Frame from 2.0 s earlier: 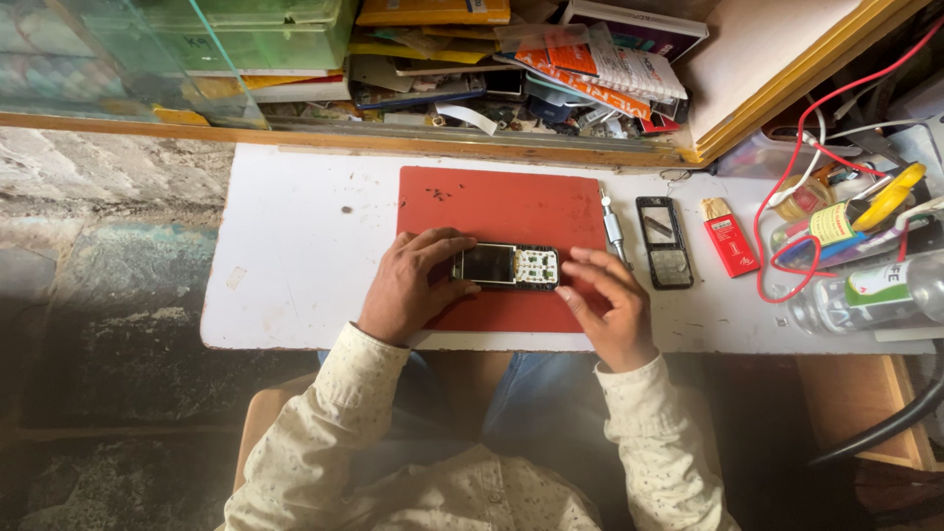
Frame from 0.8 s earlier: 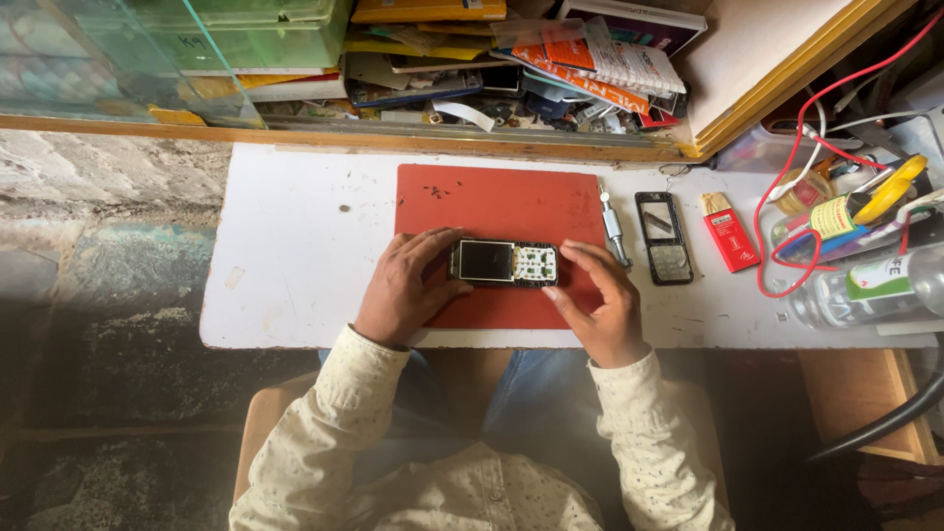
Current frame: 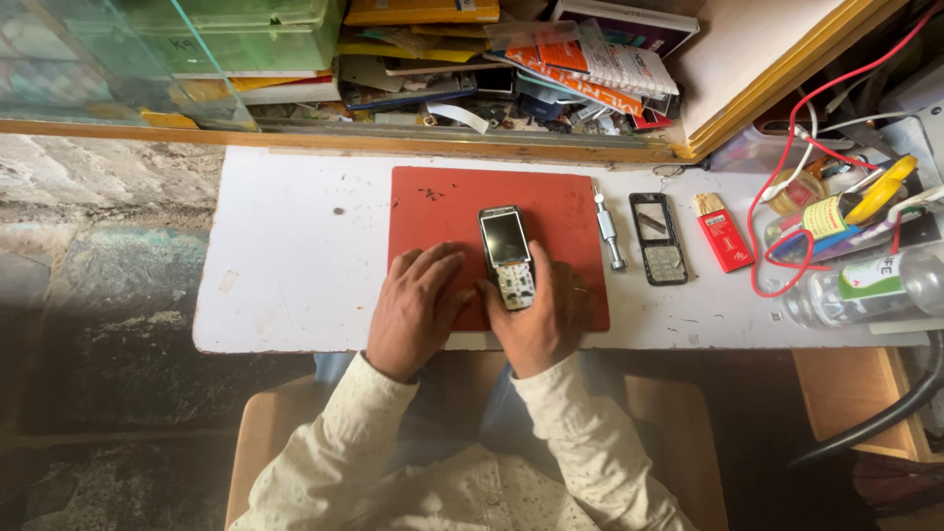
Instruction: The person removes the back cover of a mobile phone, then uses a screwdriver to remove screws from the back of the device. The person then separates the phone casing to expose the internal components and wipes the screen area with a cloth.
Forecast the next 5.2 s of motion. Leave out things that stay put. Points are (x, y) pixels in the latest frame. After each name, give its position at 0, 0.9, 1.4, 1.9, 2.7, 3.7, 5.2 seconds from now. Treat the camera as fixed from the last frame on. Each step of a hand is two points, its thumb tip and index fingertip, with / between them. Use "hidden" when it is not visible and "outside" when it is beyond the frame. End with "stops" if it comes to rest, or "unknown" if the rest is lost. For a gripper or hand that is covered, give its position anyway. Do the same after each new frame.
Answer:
small yellowish cloth: (708, 202) (718, 203) (857, 203) outside outside (476, 213) (465, 233)
left hand: (464, 292)/(457, 255) (501, 327)/(481, 281) (515, 325)/(495, 283) (560, 336)/(546, 292) (534, 336)/(521, 293) (497, 315)/(489, 262) (491, 318)/(484, 267)
right hand: (484, 283)/(532, 243) (719, 207)/(733, 207) (874, 226)/(875, 203) outside outside (491, 255)/(485, 210) (491, 296)/(482, 234)

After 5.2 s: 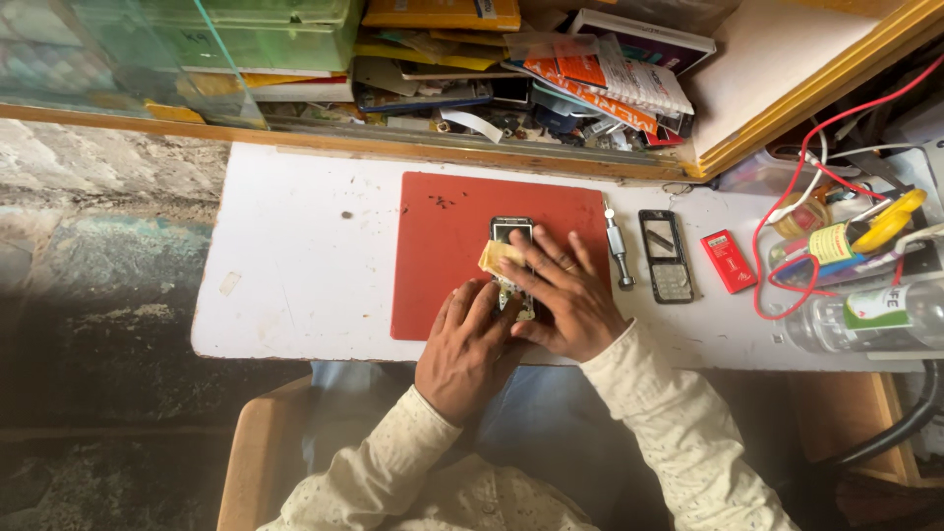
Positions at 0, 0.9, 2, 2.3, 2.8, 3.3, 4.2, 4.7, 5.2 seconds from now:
opened keypad mobile phone: (512, 271) (512, 272) (512, 270) (512, 273) (512, 276) (511, 274) (519, 282) (523, 286) (531, 286)
small yellowish cloth: (500, 258) (499, 263) (511, 232) (510, 245) (516, 246) (517, 270) (528, 324) (528, 323) (731, 250)
left hand: (519, 345)/(516, 293) (519, 350)/(514, 300) (518, 349)/(512, 299) (518, 352)/(513, 301) (520, 353)/(513, 301) (519, 355)/(509, 299) (526, 360)/(503, 314) (497, 353)/(501, 302) (510, 283)/(562, 250)
right hand: (521, 323)/(510, 256) (519, 329)/(507, 260) (517, 318)/(510, 237) (516, 324)/(507, 244) (523, 317)/(519, 249) (532, 333)/(518, 277) (547, 330)/(539, 319) (543, 347)/(533, 328) (731, 282)/(757, 253)

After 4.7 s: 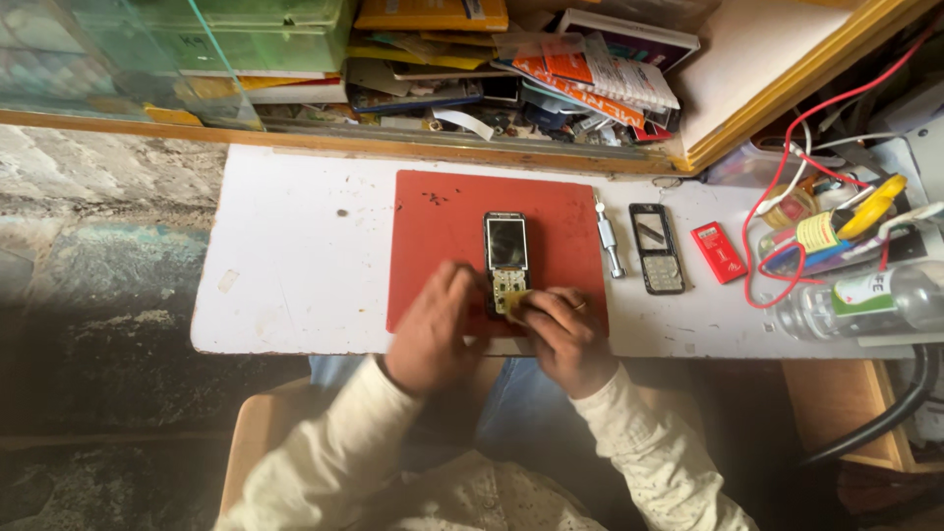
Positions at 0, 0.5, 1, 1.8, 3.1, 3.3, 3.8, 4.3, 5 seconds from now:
small yellowish cloth: (515, 304) (696, 230) (678, 224) stops
left hand: (484, 331)/(487, 281) (498, 268)/(547, 234) (484, 278)/(491, 220) (466, 335)/(463, 321) (460, 322)/(457, 316) (458, 323)/(454, 317) (457, 324)/(452, 319) (460, 310)/(447, 293) (476, 298)/(464, 276)
right hand: (528, 325)/(518, 306) (706, 258)/(729, 229) (646, 292)/(653, 278) (583, 288)/(587, 277) (564, 284)/(567, 273) (556, 286)/(562, 266) (495, 290)/(492, 236) (503, 283)/(508, 238) (916, 269)/(929, 264)

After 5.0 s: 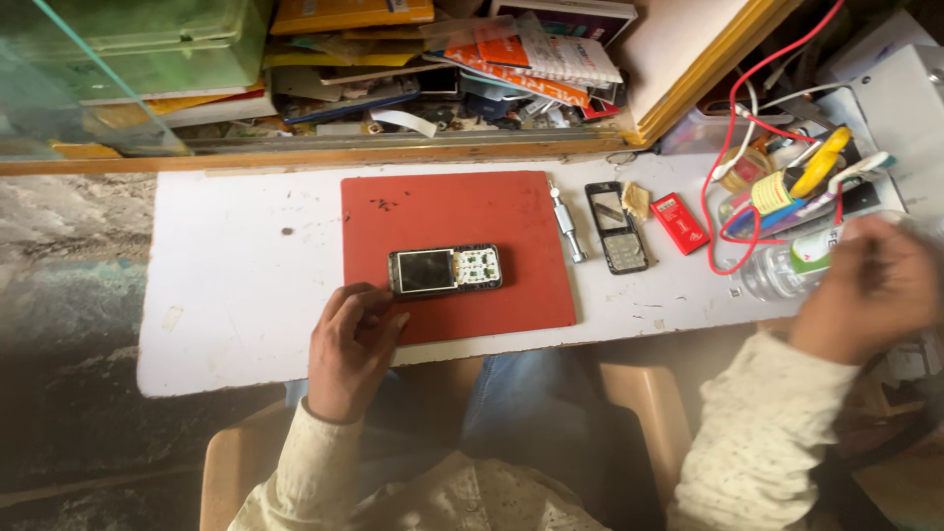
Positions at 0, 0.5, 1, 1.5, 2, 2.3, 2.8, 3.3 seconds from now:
yellow-handled scissors: (819, 165) (819, 165) (864, 173) (871, 170) (927, 145) (918, 147) hidden hidden
left hand: (404, 319)/(387, 298) (434, 316)/(422, 296) (453, 315)/(438, 295) (448, 314)/(436, 296) (450, 313)/(438, 298) (451, 315)/(439, 299) (446, 317)/(434, 302) (432, 315)/(421, 302)
right hand: (849, 233)/(860, 227) outside/(943, 112) (899, 194)/(892, 173) outside/(916, 169) outside outside (898, 155)/(878, 140) (863, 150)/(852, 100)

